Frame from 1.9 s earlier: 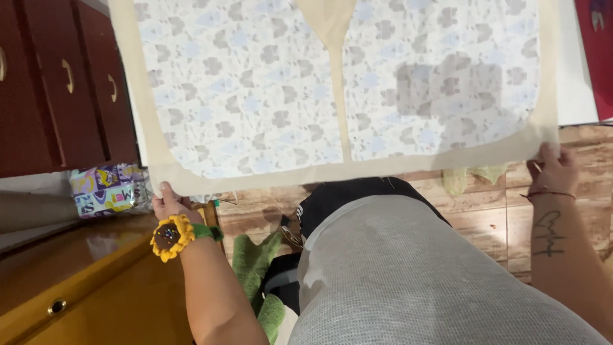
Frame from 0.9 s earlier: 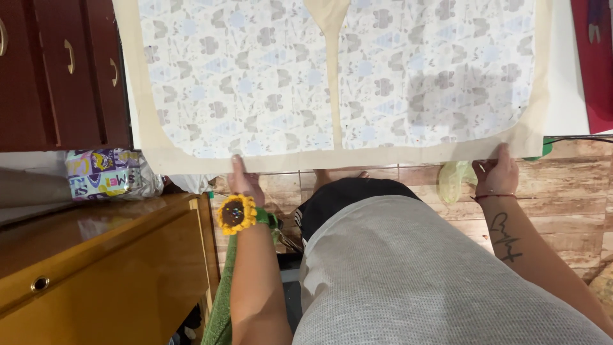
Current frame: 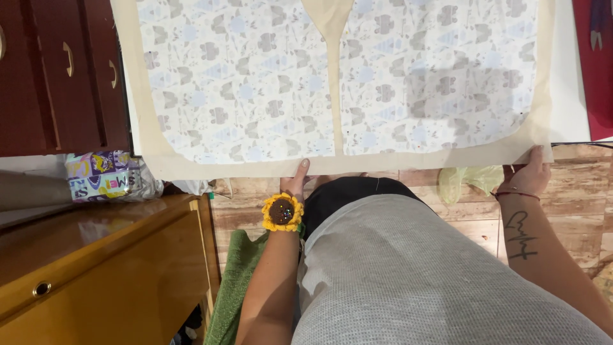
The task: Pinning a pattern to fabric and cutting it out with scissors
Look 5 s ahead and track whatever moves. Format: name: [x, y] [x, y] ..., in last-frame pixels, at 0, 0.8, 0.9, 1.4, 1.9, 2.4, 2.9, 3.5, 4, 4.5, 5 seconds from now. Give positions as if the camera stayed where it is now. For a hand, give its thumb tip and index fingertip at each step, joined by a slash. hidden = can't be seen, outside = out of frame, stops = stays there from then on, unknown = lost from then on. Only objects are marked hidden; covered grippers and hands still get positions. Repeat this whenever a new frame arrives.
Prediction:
beige fabric with printed pattern pieces pinned on: [334, 76] [335, 78] [335, 78] [332, 76] [329, 75] [330, 75] [319, 69] [323, 58] [333, 51] stops
left hand: [306, 160]/[303, 156] [310, 165]/[321, 178] [292, 162]/[307, 178] [207, 173]/[212, 172] [211, 171]/[213, 173] [261, 171]/[267, 180] [280, 171]/[288, 175] [318, 176]/[328, 182] [404, 193]/[405, 187] [387, 195]/[389, 190] [412, 201]/[415, 196]
right hand: [538, 147]/[532, 148] [544, 148]/[538, 147] [543, 150]/[538, 148] [559, 150]/[541, 165] [543, 150]/[532, 165] [524, 155]/[519, 163] [526, 167]/[496, 180] [471, 154]/[489, 126] [401, 232]/[389, 215] [407, 241]/[398, 240] [385, 242]/[380, 242]

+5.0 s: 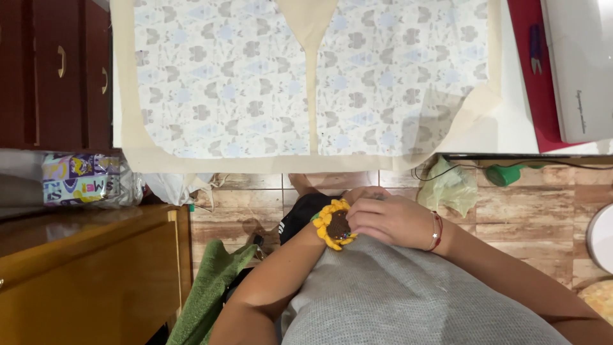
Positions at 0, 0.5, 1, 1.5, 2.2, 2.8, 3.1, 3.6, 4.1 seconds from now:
left hand: [380, 194]/[384, 192] [304, 113]/[298, 89] [335, 84]/[313, 57] [340, 89]/[321, 69] [340, 109]/[315, 84] [332, 96]/[308, 74] [333, 97]/[309, 75] [328, 90]/[311, 73] [328, 90]/[312, 71]
right hand: [353, 228]/[348, 229] [366, 108]/[361, 106] [323, 35]/[323, 30] [307, 51]/[303, 53] [311, 55]/[308, 57] [312, 60]/[309, 61] [311, 57]/[309, 60] [309, 60]/[308, 63] [309, 63]/[306, 61]

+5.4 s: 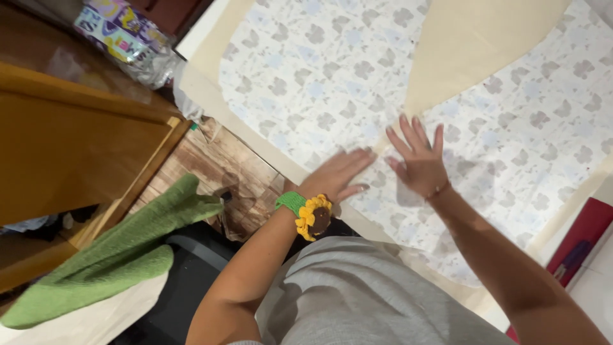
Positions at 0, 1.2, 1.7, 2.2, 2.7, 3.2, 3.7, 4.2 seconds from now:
left hand: [368, 188]/[373, 153] [290, 205]/[302, 197] [285, 214]/[288, 214] [279, 204]/[272, 210] [302, 191]/[285, 196] [401, 237]/[387, 238] outside outside
right hand: [386, 160]/[385, 131] [219, 195]/[218, 194] [215, 185]/[219, 185] [227, 185]/[233, 182] [370, 213]/[367, 205] outside outside outside

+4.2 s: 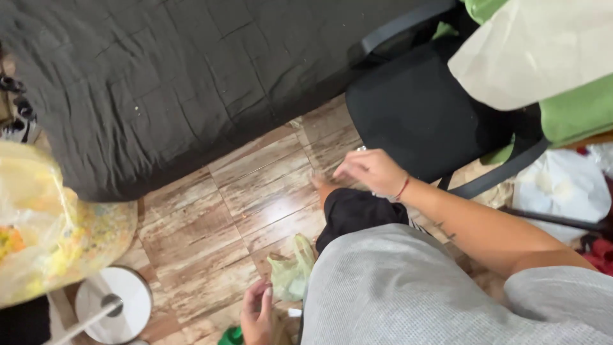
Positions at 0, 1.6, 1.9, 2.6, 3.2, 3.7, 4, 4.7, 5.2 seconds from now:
green-handled scissors: hidden hidden [218, 97] outside outside [602, 307] outside outside outside
left hand: [268, 292]/[265, 285] [289, 142]/[289, 142] [314, 186]/[312, 189] [438, 264]/[431, 266] [523, 277]/[505, 265] [527, 279]/[515, 272] [523, 278]/[511, 270] [529, 278]/[517, 270] [503, 278]/[489, 272]
right hand: [341, 168]/[334, 178] outside [227, 104]/[226, 104] [387, 310]/[388, 310] [475, 327]/[459, 315] [491, 276]/[478, 263] [507, 261]/[490, 254] [500, 266]/[491, 264] [517, 290]/[498, 282]

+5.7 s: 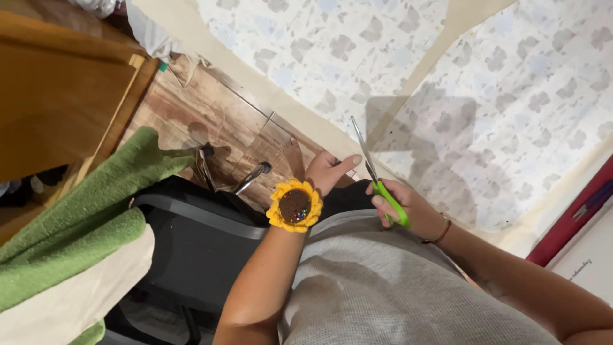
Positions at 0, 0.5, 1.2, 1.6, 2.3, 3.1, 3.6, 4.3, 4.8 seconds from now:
green-handled scissors: [376, 181] [389, 174] [385, 168] [385, 165] [368, 148] [355, 137] [353, 135] [337, 124] [333, 124]
left hand: [359, 159]/[361, 156] [357, 162]/[358, 161] [358, 161]/[361, 151] [360, 161]/[363, 152] [360, 163]/[366, 154] [319, 126]/[318, 126] [320, 127]/[319, 132] [311, 119]/[310, 130] [310, 121]/[311, 130]
right hand: [374, 196]/[371, 197] [395, 186]/[385, 193] [390, 188]/[385, 179] [391, 185]/[388, 178] [368, 161]/[367, 153] [354, 157]/[346, 139] [353, 158]/[353, 143] [337, 143]/[339, 138] [331, 143]/[336, 140]

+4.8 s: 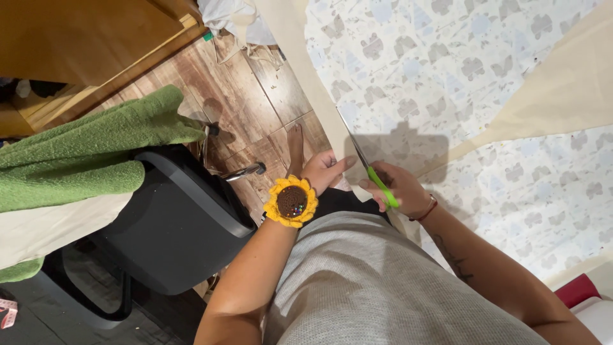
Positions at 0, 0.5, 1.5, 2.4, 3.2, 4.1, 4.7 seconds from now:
green-handled scissors: [369, 168] [359, 152] [353, 134] [345, 118] [327, 94] [352, 138] [467, 84]
left hand: [351, 158]/[348, 165] [340, 124]/[339, 128] [330, 111]/[332, 113] [320, 95]/[325, 96] [317, 94]/[321, 100] [287, 81]/[295, 82] [347, 160]/[347, 153]
right hand: [360, 184]/[364, 182] [355, 170]/[358, 165] [354, 152]/[356, 145] [340, 130]/[343, 126] [322, 118]/[327, 123] [349, 156]/[352, 151] [383, 166]/[381, 152]

